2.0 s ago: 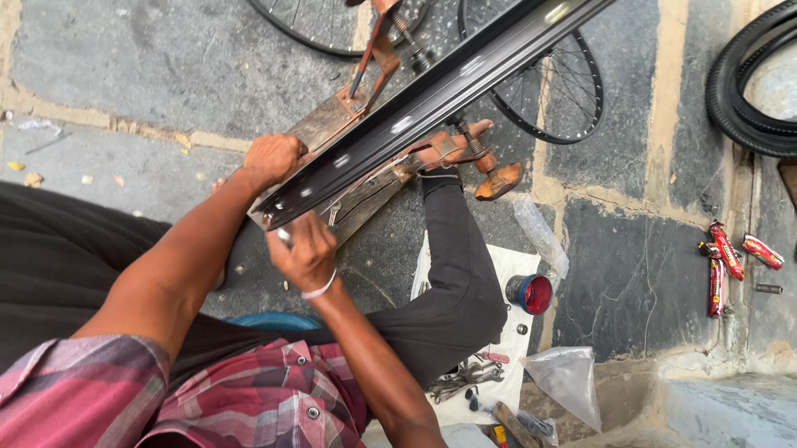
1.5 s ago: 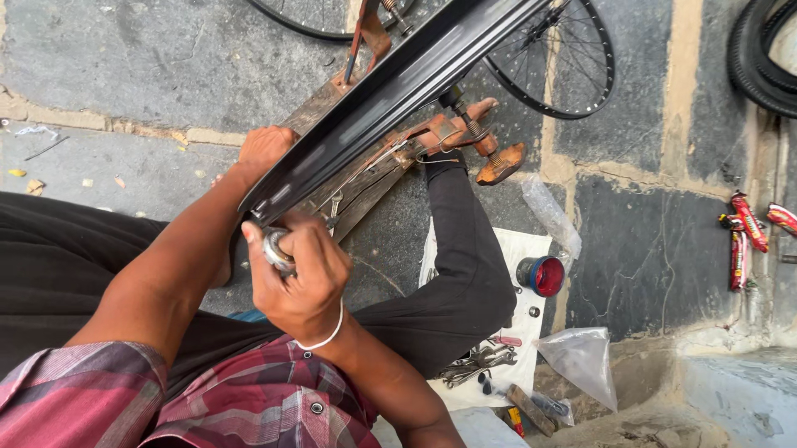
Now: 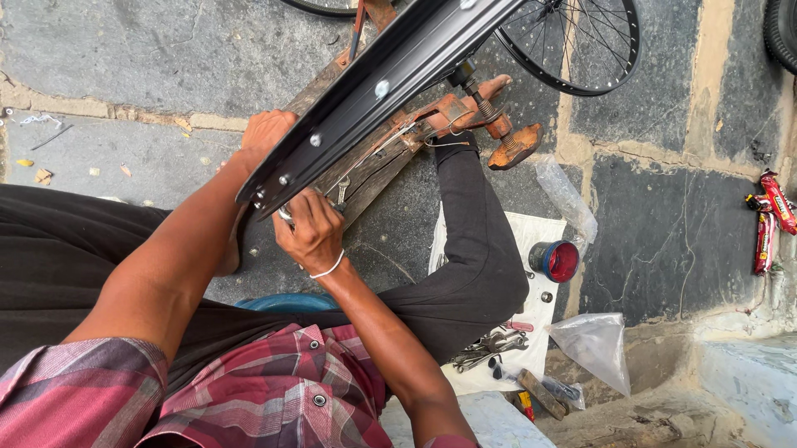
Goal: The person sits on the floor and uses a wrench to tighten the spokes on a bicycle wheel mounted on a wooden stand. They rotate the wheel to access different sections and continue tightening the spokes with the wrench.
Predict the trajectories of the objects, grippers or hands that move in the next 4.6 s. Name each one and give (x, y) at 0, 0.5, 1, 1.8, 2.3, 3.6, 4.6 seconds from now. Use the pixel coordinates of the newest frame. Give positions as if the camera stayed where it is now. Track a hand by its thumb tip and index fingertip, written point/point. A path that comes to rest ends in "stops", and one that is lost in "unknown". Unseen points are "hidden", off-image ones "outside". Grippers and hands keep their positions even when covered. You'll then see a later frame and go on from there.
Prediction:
black spoked bicycle wheel: (392, 87) (382, 70) (409, 68) (526, 104) (531, 115) (496, 130) (462, 35)
round metal spoke wrench: (285, 214) (300, 246) (321, 210) (369, 197) (411, 185) (418, 121) (349, 235)
left hand: (298, 136)/(289, 139) (294, 133)/(285, 135) (211, 76)/(242, 93) (362, 182)/(346, 171) (367, 173)/(354, 139) (474, 136)/(459, 63) (301, 147)/(273, 154)
right hand: (275, 202)/(288, 200) (286, 247)/(298, 244) (314, 230)/(327, 197) (367, 182)/(371, 153) (402, 187)/(417, 164) (437, 143)/(429, 118) (347, 235)/(345, 240)

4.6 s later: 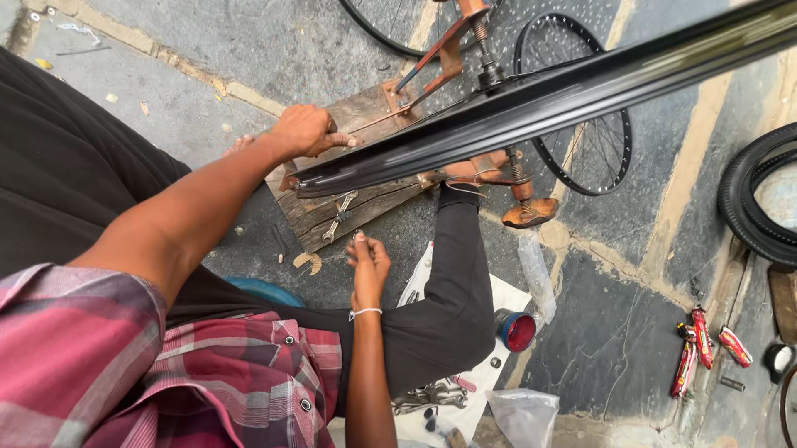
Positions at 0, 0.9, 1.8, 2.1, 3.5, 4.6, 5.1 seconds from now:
black spoked bicycle wheel: (523, 109) (524, 119) (520, 115) (508, 112) (506, 114) (477, 113) (480, 114)
round metal spoke wrench: (360, 236) (355, 236) (345, 205) (328, 211) (323, 237) (313, 197) (305, 229)
left hand: (352, 143)/(320, 140) (357, 145)/(330, 137) (357, 141)/(325, 139) (348, 136)/(338, 131) (337, 136)/(327, 135) (346, 129)/(321, 134) (338, 132)/(326, 127)
right hand: (360, 236)/(354, 240) (353, 231)/(349, 237) (337, 210)/(342, 211) (304, 208)/(327, 212) (305, 208)/(328, 237) (309, 183)/(320, 195) (290, 216)/(309, 235)

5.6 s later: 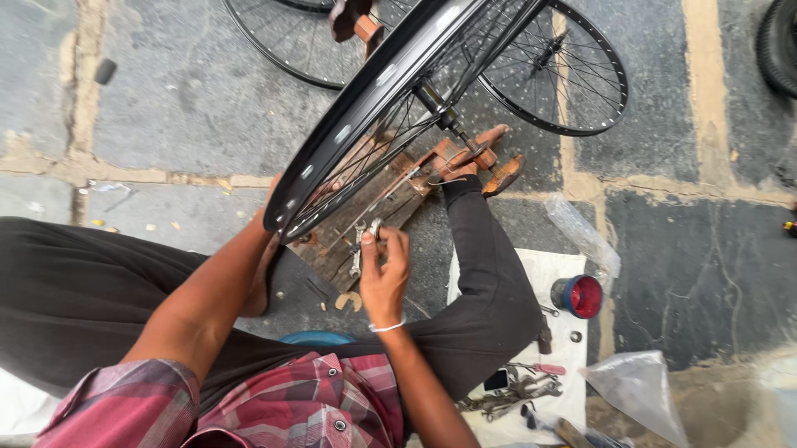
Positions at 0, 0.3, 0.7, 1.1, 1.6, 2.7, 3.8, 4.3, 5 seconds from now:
black spoked bicycle wheel: (411, 102) (412, 101) (462, 99) (498, 107) (506, 108) (429, 143) (343, 157) stops
round metal spoke wrench: (375, 231) (345, 223) (365, 212) (390, 197) (427, 175) (513, 153) hidden hidden hidden
left hand: (308, 177)/(315, 172) (311, 174)/(317, 177) (300, 231)/(303, 212) (352, 186)/(369, 164) (389, 159)/(389, 159) (347, 121)/(353, 105) (288, 218)/(293, 230) (296, 219)/(298, 235) (323, 239)/(308, 222)
right hand: (360, 239)/(366, 234) (343, 241)/(355, 212) (331, 255)/(333, 208) (391, 213)/(372, 154) (409, 167)/(406, 145) (505, 175)/(500, 172) (353, 207)/(366, 235) stops

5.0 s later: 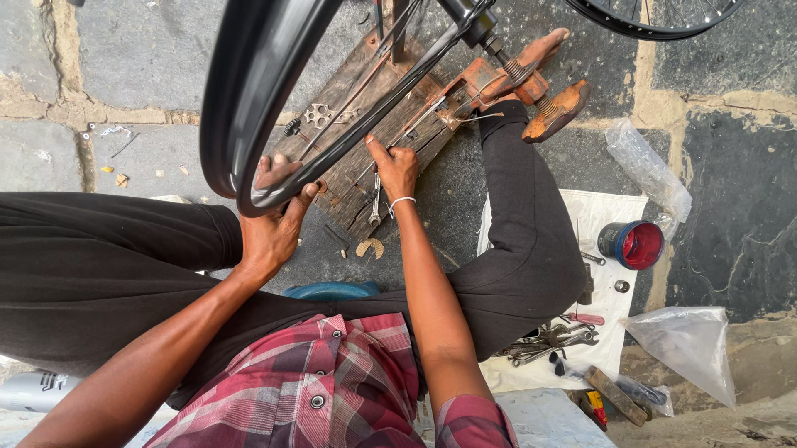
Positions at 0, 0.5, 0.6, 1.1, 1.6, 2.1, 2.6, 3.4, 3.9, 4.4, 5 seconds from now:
black spoked bicycle wheel: (336, 77) (334, 86) (337, 81) (339, 74) (344, 73) (348, 69) (391, 6) outside outside outside (439, 0)
left hand: (316, 189)/(300, 167) (200, 191)/(162, 158) (220, 167)/(170, 117) (290, 195)/(271, 162) (303, 196)/(284, 168) (203, 204)/(178, 173) (267, 217)/(207, 134) (300, 174)/(263, 97) (297, 178)/(259, 72) (312, 167)/(285, 80) unknown
right hand: (367, 138)/(380, 171) (366, 137)/(385, 168) (367, 136)/(386, 167) (368, 136)/(388, 169) (370, 137)/(390, 169) (366, 138)/(386, 169) (289, 178)/(290, 146) (328, 118)/(300, 47) (295, 93)/(271, 26) (296, 134)/(332, 58) (467, 10)/outside

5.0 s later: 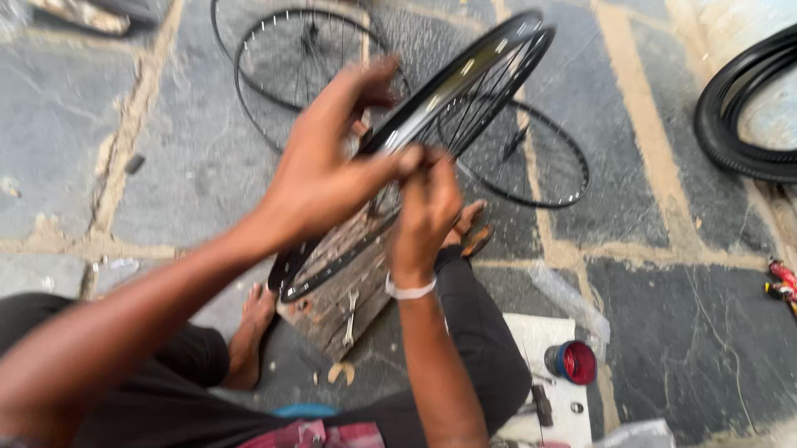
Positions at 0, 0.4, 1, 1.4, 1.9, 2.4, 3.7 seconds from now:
black spoked bicycle wheel: (411, 149) (349, 197) (301, 235) (253, 244) (256, 242) (273, 239) (420, 173)
left hand: (421, 156)/(399, 65) (228, 215)/(235, 217) (258, 279)/(265, 295) (279, 290)/(286, 309) (285, 301)/(290, 308) (305, 295)/(292, 279) (344, 253)/(330, 199)
right hand: (418, 160)/(408, 151) (388, 258)/(388, 259) (336, 281)/(341, 272) (338, 280)/(342, 272) (340, 280)/(343, 272) (341, 279)/(344, 271) (349, 232)/(364, 195)

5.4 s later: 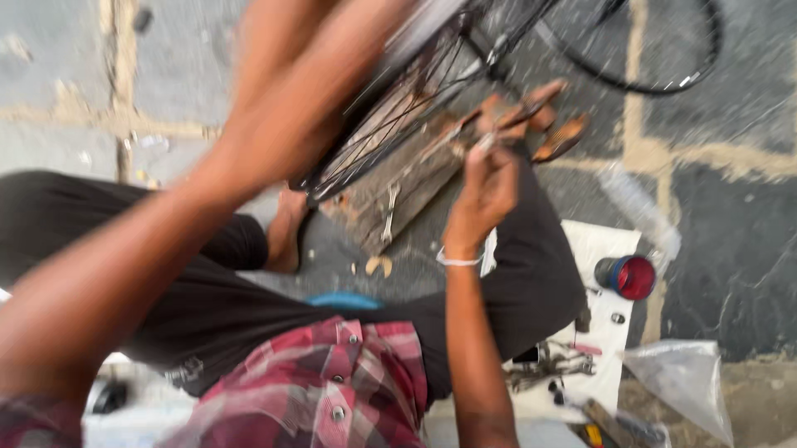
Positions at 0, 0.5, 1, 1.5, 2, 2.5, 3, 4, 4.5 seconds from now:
black spoked bicycle wheel: hidden (329, 142) (303, 150) (303, 149) (304, 148) (314, 143) (316, 141) (329, 135) (339, 134)
round metal spoke wrench: (486, 143) (381, 183) (380, 174) stops
right hand: (477, 154)/(481, 146) (374, 192)/(381, 182) (374, 183)/(378, 174) stops

